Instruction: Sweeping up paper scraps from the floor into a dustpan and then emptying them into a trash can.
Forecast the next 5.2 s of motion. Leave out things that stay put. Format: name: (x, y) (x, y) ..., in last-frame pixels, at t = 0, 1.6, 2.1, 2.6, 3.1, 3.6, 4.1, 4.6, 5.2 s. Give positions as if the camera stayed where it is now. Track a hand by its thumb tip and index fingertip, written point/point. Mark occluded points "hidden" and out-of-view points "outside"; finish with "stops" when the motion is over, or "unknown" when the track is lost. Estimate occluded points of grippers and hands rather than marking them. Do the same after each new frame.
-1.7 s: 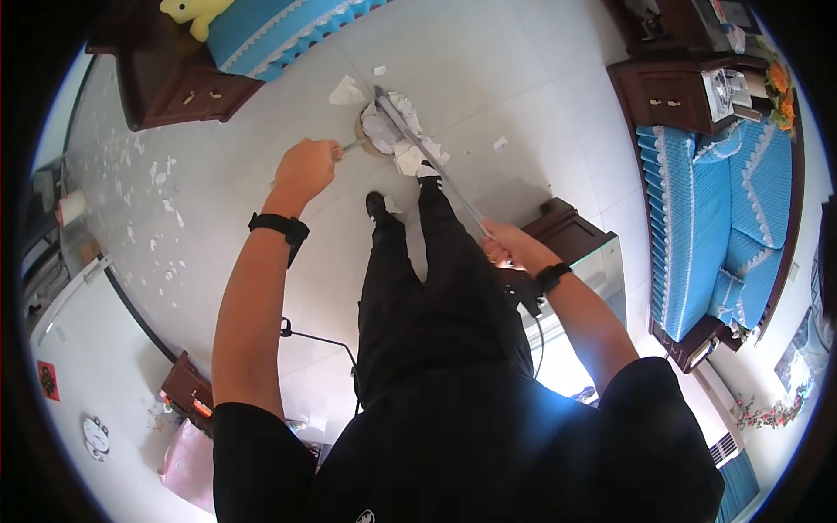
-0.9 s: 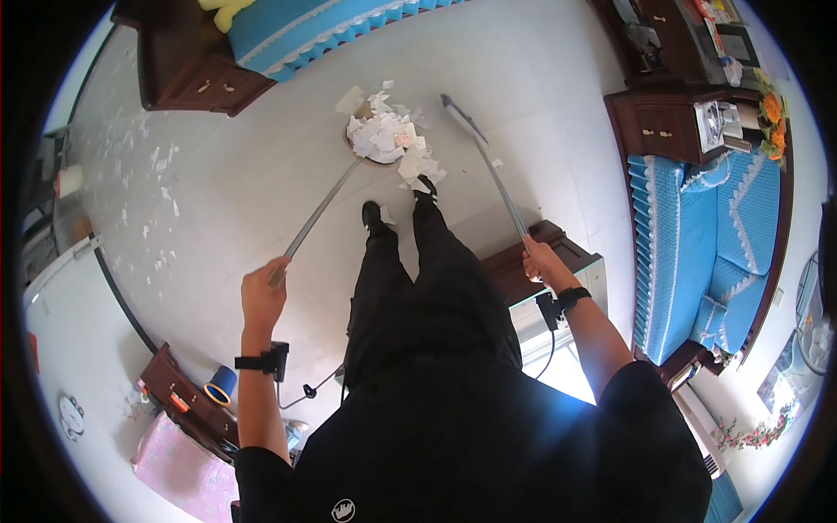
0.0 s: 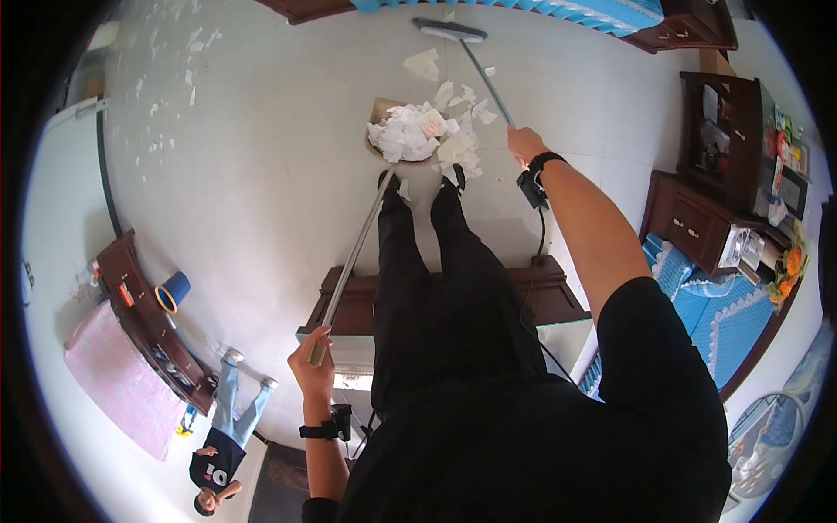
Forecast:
tan long-handled dustpan: (399, 133) (287, 85) (323, 59) (412, 100) (402, 131) (197, 165) (143, 250) (125, 293) (127, 349)
broom with metal handle: (451, 30) (432, 64) (532, 110) (560, 186) (528, 173) (384, 168) (217, 183) (145, 224) (141, 267)
heap of crumpled white paper: (408, 132) (295, 81) (332, 57) (421, 101) (412, 129) (200, 162) (142, 247) (124, 290) (125, 346)
pile of flat white paper scraps: (462, 137) (436, 118) (453, 128) (453, 128) (487, 150) (343, 160) hidden hidden hidden
left hand: (323, 338)/(326, 329) (223, 279)/(227, 274) (203, 212)/(209, 204) (249, 256)/(253, 251) (266, 284)/(269, 278) (196, 296)/(197, 291) (180, 324)/(180, 321) (157, 346)/(157, 344) (150, 376)/(151, 374)
right hand: (508, 126)/(510, 147) (521, 216)/(528, 237) (500, 280)/(489, 300) (500, 260)/(494, 273) (507, 294)/(502, 310) (418, 295)/(411, 315) (257, 241)/(257, 258) (146, 209)/(143, 215) (128, 250)/(124, 254)

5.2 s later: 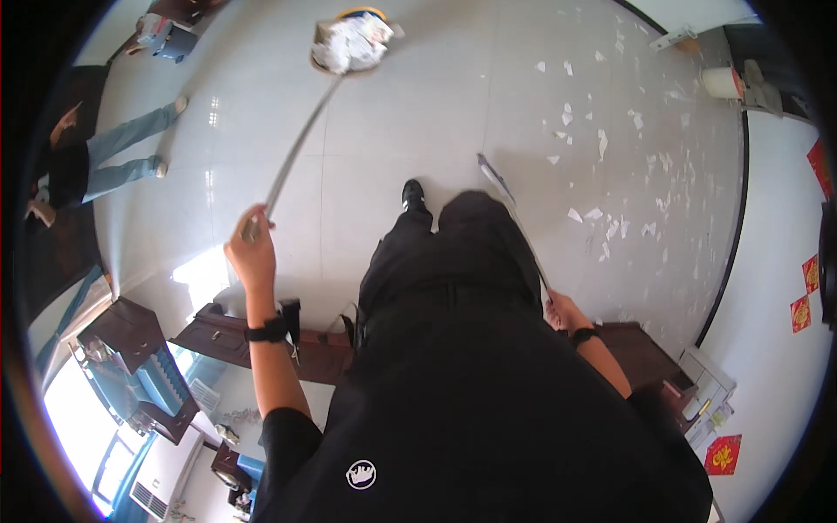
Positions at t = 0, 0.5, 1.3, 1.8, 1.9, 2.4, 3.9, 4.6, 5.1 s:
tan long-handled dustpan: (343, 48) outside outside outside outside outside outside stops
broom with metal handle: (494, 178) (497, 161) (502, 136) (490, 126) (485, 124) (483, 122) stops
heap of crumpled white paper: (353, 43) outside outside outside outside outside outside (353, 35) (353, 35)
left hand: (261, 217)/(264, 209) (262, 46)/(265, 41) outside outside (412, 0)/(407, 1) (404, 57)/(403, 54) (334, 117)/(332, 108) (318, 126)/(319, 129) (302, 129)/(302, 131)
right hand: (547, 290)/(550, 306) (553, 244)/(561, 260) (583, 230)/(589, 241) (564, 233)/(569, 244) (562, 232)/(567, 242) (554, 234)/(560, 244) (561, 233)/(566, 242) (564, 230)/(569, 240) (565, 226)/(571, 237)

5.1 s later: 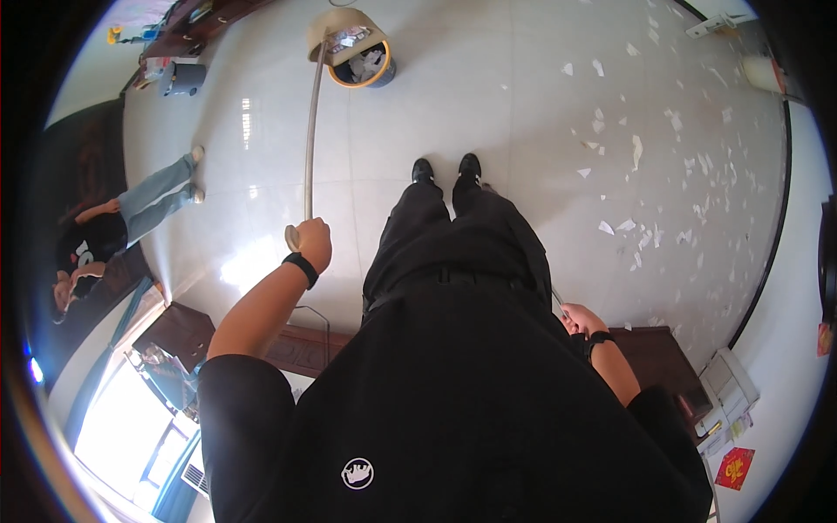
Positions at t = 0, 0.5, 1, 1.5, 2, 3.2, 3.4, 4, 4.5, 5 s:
tan long-handled dustpan: (344, 37) (340, 28) (339, 19) (326, 27) (312, 42) (237, 76) (216, 100) (211, 94) (236, 87) (249, 95)
broom with metal handle: (489, 191) (492, 190) (561, 279) (561, 270) (506, 198) (452, 125) (397, 75) (240, 16) (214, 47) (277, 13)
left hand: (315, 241)/(317, 241) (315, 235)/(317, 235) (304, 227)/(307, 229) (294, 238)/(295, 234) (282, 256)/(282, 255) (227, 218)/(226, 211) (213, 188)/(212, 186) (173, 152)/(174, 156) (180, 150)/(180, 149) (183, 144)/(184, 146)
right hand: (562, 307)/(564, 320) (566, 306)/(568, 318) (571, 291)/(576, 301) (578, 289)/(583, 300) (579, 261)/(585, 275) (523, 223)/(540, 241) (473, 169)/(473, 190) (292, 6)/(305, 7) (268, 14)/(278, 10) (282, 13)/(294, 10)

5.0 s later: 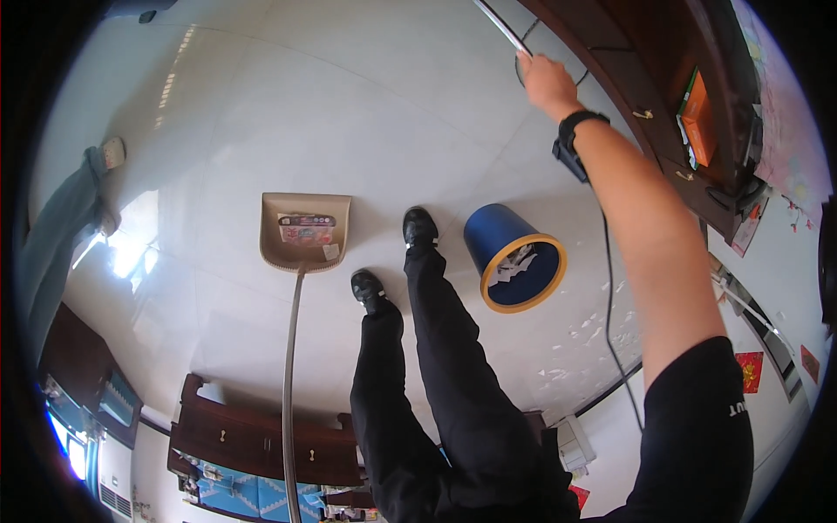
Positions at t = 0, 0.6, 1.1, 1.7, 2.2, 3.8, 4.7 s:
tan long-handled dustpan: (305, 231) (306, 237) (313, 249) (321, 261) (347, 240) (324, 224) (365, 259)
broom with metal handle: (497, 22) (521, 90) outside (570, 126) (659, 180) (621, 172) (600, 172)
right hand: (521, 55)/(535, 71) (549, 186)/(554, 203) (559, 263)/(559, 278) (605, 405)/(597, 423) (618, 308)/(608, 328) (595, 228)/(581, 246) (592, 387)/(584, 402)

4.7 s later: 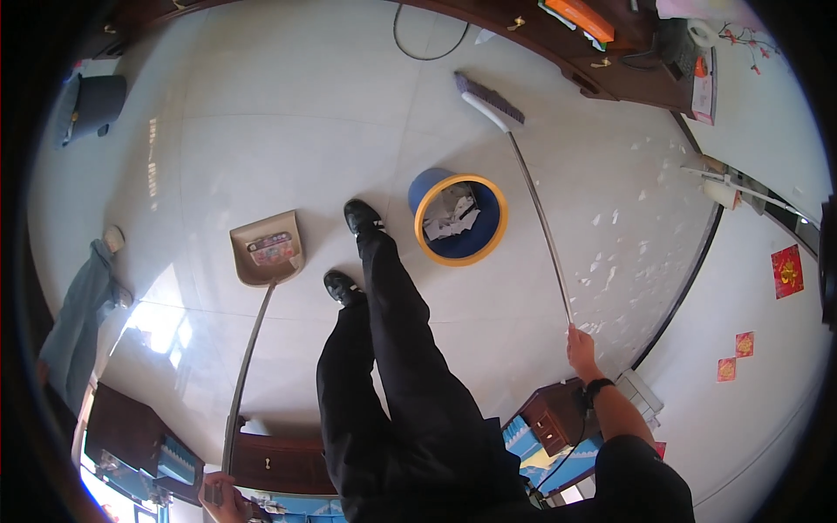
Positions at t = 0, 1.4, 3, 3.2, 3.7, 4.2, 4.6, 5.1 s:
tan long-handled dustpan: (268, 247) (262, 261) (515, 380) (555, 380) (606, 387) (589, 393) (585, 394) (585, 386)
broom with metal handle: (489, 102) (502, 104) (610, 242) (595, 264) (617, 299) (605, 307) (577, 270) (573, 303)
left hand: (234, 492)/(234, 483) (242, 481)/(246, 481) outside outside/(490, 521) (563, 479)/(561, 476) (545, 481)/(541, 478) (534, 479)/(529, 474) (539, 466)/(540, 447)
right hand: (572, 325)/(569, 345) (608, 331)/(610, 347) (594, 356)/(588, 361) (579, 385)/(577, 386) (576, 418)/(570, 423) (571, 408)/(568, 413) (574, 369)/(573, 370) (575, 421)/(573, 428)

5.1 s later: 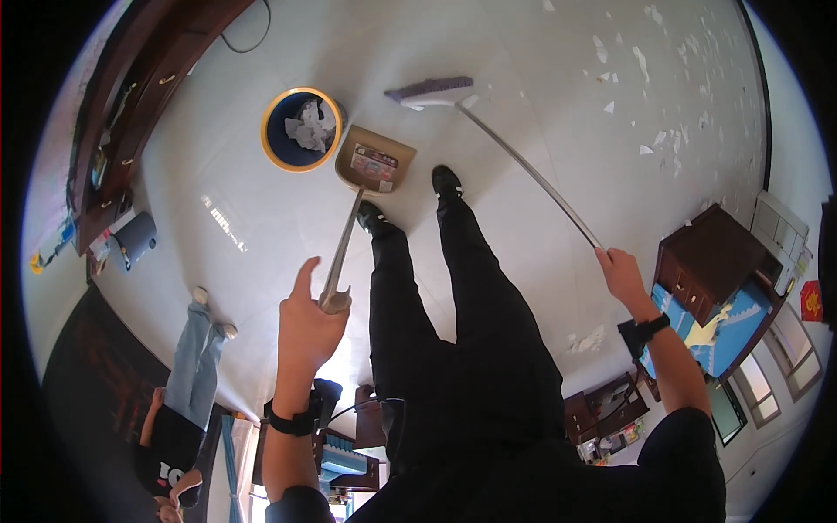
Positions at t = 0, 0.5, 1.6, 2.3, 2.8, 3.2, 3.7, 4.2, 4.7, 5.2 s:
tan long-handled dustpan: (374, 161) (415, 149) (455, 117) (428, 133) (424, 141) (435, 139) (444, 142) (435, 163) (422, 171) (414, 189)
broom with metal handle: (432, 93) (540, 69) (490, 81) (486, 59) (412, 86) (449, 89) (467, 70) (469, 103) (433, 114) (405, 162)
white paper scrap: (469, 102) (469, 102) (469, 102) (469, 102) (469, 102) (469, 102) (469, 102) (441, 122) hidden hidden
left hand: (345, 302)/(323, 266) (367, 312)/(361, 287) (356, 256)/(355, 229) (361, 257)/(358, 233) (370, 258)/(366, 240) (373, 250)/(367, 235) (361, 274)/(355, 255) (362, 284)/(355, 267) (359, 290)/(354, 272) (356, 302)/(349, 286)
right hand: (599, 250)/(610, 266) (582, 244)/(579, 269) (511, 273)/(511, 299) (529, 263)/(524, 287) (553, 289)/(556, 318) (519, 266)/(524, 293) (574, 283)/(579, 311) (529, 275)/(536, 301) (586, 298)/(596, 325) (495, 301)/(506, 327)

